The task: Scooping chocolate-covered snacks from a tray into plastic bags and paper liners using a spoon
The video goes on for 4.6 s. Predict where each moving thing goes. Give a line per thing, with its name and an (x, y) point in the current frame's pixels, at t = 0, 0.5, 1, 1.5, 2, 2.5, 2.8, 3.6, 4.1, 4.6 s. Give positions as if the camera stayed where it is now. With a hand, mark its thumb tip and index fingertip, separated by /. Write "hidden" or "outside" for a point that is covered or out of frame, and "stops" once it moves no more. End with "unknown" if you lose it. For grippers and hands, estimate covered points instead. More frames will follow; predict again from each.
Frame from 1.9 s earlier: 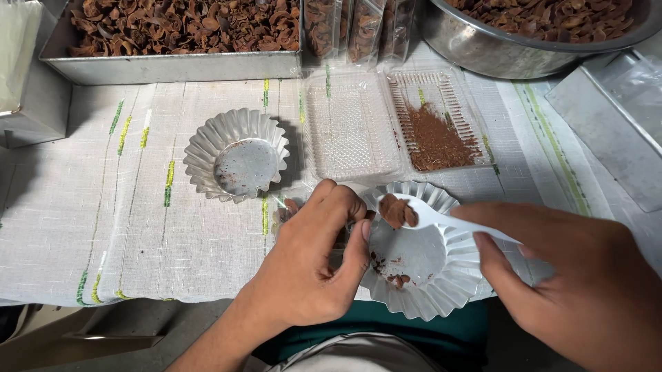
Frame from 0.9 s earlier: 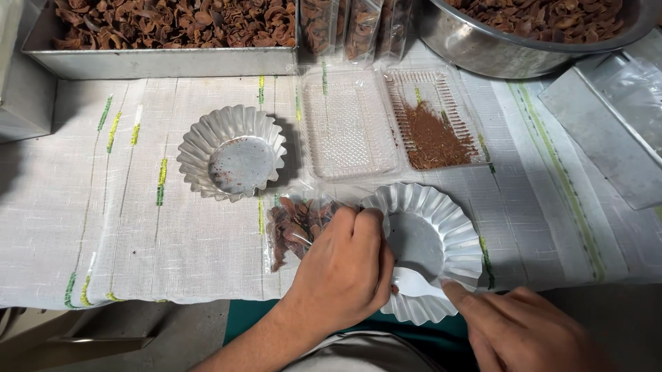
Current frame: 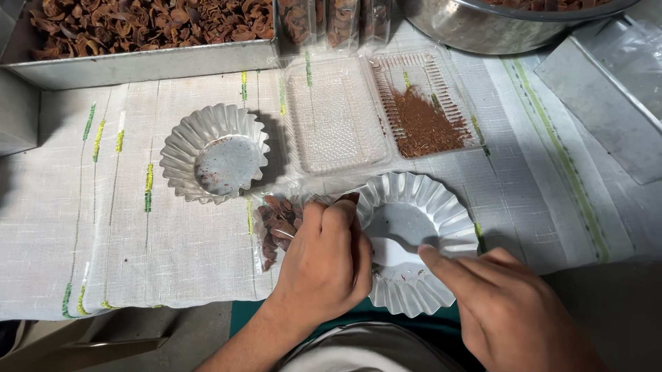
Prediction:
white plastic spoon: (412, 257) (420, 278) (421, 280) (430, 261) (386, 215) (466, 220) (459, 223) (427, 279) (438, 215) (410, 160)
clear plastic bag of brown snacks: (295, 225) (291, 227) (290, 228) (285, 227) (278, 224) (278, 224) (280, 223) (291, 227) (280, 223) (281, 229)
left hand: (361, 234)/(351, 215) (360, 237)/(353, 219) (357, 235)/(351, 215) (343, 230)/(339, 221) (338, 224)/(338, 224) (344, 227)/(338, 217) (345, 232)/(339, 214) (362, 242)/(361, 224) (326, 236)/(330, 211) (271, 231)/(274, 234)
right hand: (464, 283)/(422, 249) (475, 299)/(437, 270) (481, 293)/(430, 267) (471, 271)/(441, 251) (428, 225)/(398, 205) (507, 238)/(485, 213) (501, 242)/(483, 217) (457, 295)/(437, 269) (474, 233)/(460, 206) (433, 182)/(438, 187)

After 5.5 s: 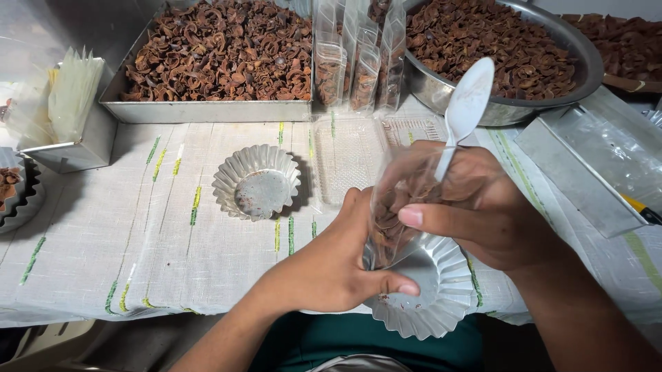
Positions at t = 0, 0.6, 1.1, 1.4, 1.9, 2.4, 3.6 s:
white plastic spoon: (455, 136) (481, 171) (451, 178) (499, 205) (478, 209) (460, 49) (346, 42)
clear plastic bag of brown snacks: (401, 207) (387, 218) (373, 213) (385, 233) (384, 229) (393, 71) (332, 83)
left hand: (412, 278)/(396, 174) (396, 270)/(392, 202) (394, 244)/(378, 232) (402, 274)/(398, 221) (400, 262)/(388, 221) (334, 249)/(353, 222) (338, 256)/(346, 232)
right hand: (404, 215)/(380, 201) (386, 200)/(387, 191) (390, 234)/(370, 186) (405, 227)/(398, 224) (401, 229)/(389, 227) (407, 69)/(397, 55) (346, 69)/(337, 63)

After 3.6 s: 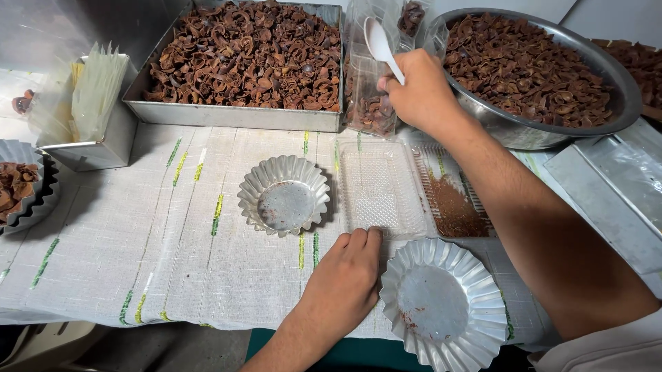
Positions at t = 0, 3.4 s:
clear plastic bag of brown snacks: (370, 98) (393, 93)
larger fluted metal tin: (443, 304) (440, 289)
left hand: (365, 279)/(377, 254) (381, 279)/(381, 281)
right hand: (385, 84)/(376, 78) (528, 339)/(521, 314)

